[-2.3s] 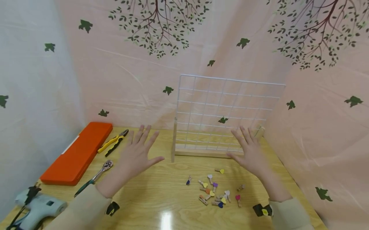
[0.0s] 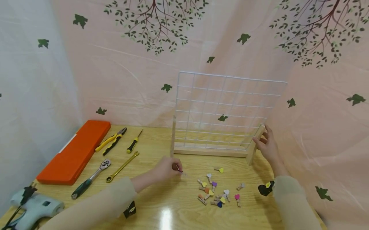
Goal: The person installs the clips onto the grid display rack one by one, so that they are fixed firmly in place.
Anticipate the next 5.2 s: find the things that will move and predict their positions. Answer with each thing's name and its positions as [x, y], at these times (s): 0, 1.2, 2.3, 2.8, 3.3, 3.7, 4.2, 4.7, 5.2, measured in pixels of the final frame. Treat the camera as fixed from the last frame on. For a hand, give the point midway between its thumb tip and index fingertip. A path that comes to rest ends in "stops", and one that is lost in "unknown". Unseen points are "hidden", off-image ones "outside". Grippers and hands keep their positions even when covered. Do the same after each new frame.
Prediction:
dark blue heart clip: [180, 171] [169, 114] stops
yellow heart clip: [202, 183] [202, 183] [202, 183] [202, 183] [202, 183] [194, 178] [190, 164] [187, 130] [172, 104]
left hand: [182, 173] [167, 114] [171, 110] [195, 155] [202, 181] [196, 179] [193, 163] [186, 126] [168, 100]

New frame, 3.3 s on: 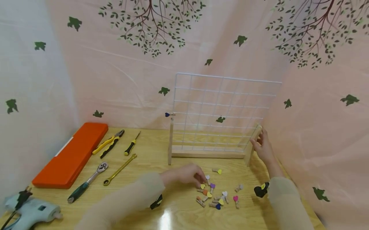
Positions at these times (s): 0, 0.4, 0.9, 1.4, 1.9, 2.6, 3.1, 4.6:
yellow heart clip: [202, 186] [197, 182] [192, 168] [189, 133] [172, 107] stops
orange heart clip: [204, 192] [204, 192] [204, 192] [204, 192] [204, 192] [204, 192] [204, 192] [197, 169]
left hand: [204, 184] [199, 182] [195, 166] [188, 129] [169, 104] [171, 104] [196, 144] [204, 169]

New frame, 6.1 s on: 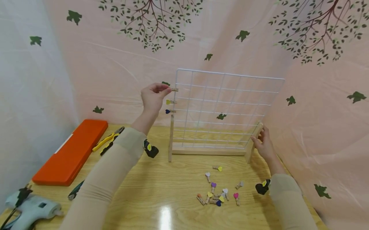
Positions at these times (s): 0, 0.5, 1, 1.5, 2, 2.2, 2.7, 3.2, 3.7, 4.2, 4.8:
orange heart clip: [200, 199] [200, 199] [200, 199] [200, 199] [200, 198] [200, 193] [192, 174] [178, 113] [172, 78] stops
left hand: [171, 88] [172, 97] [193, 163] [201, 197] [200, 197] [199, 193] [192, 174] [177, 109] [168, 74] [170, 73] [171, 80]

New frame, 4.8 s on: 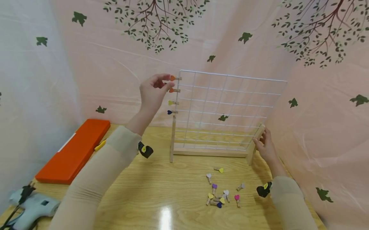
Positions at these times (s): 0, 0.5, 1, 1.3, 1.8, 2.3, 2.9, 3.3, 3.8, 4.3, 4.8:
yellow heart clip: [209, 198] [209, 198] [209, 198] [209, 198] [208, 198] [207, 173] [193, 78] [190, 67] stops
left hand: [174, 81] [203, 150] [212, 192] [212, 197] [211, 196] [209, 171] [196, 73] [195, 61] [200, 68] [216, 158] [212, 177]

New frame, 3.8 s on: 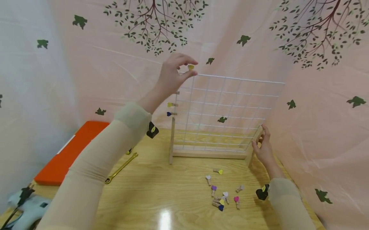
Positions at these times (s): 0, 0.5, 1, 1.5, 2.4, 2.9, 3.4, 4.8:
white heart clip: [208, 180] [208, 180] [208, 180] [205, 174] [203, 94] [201, 67] [202, 72] [202, 72]
left hand: [199, 70] [215, 159] [211, 178] [208, 174] [208, 90] [205, 60] [204, 63] [170, 130]

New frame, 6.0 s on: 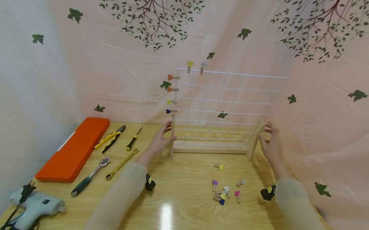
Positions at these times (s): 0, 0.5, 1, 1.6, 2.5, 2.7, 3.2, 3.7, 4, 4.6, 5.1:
yellow heart clip: [219, 166] [219, 166] [219, 166] [218, 164] [229, 80] [228, 66] [220, 70] stops
right hand: [263, 128] [234, 149] [221, 165] [220, 163] [229, 75] [229, 59] [221, 63] [225, 68] [215, 106] [211, 177] [214, 183]

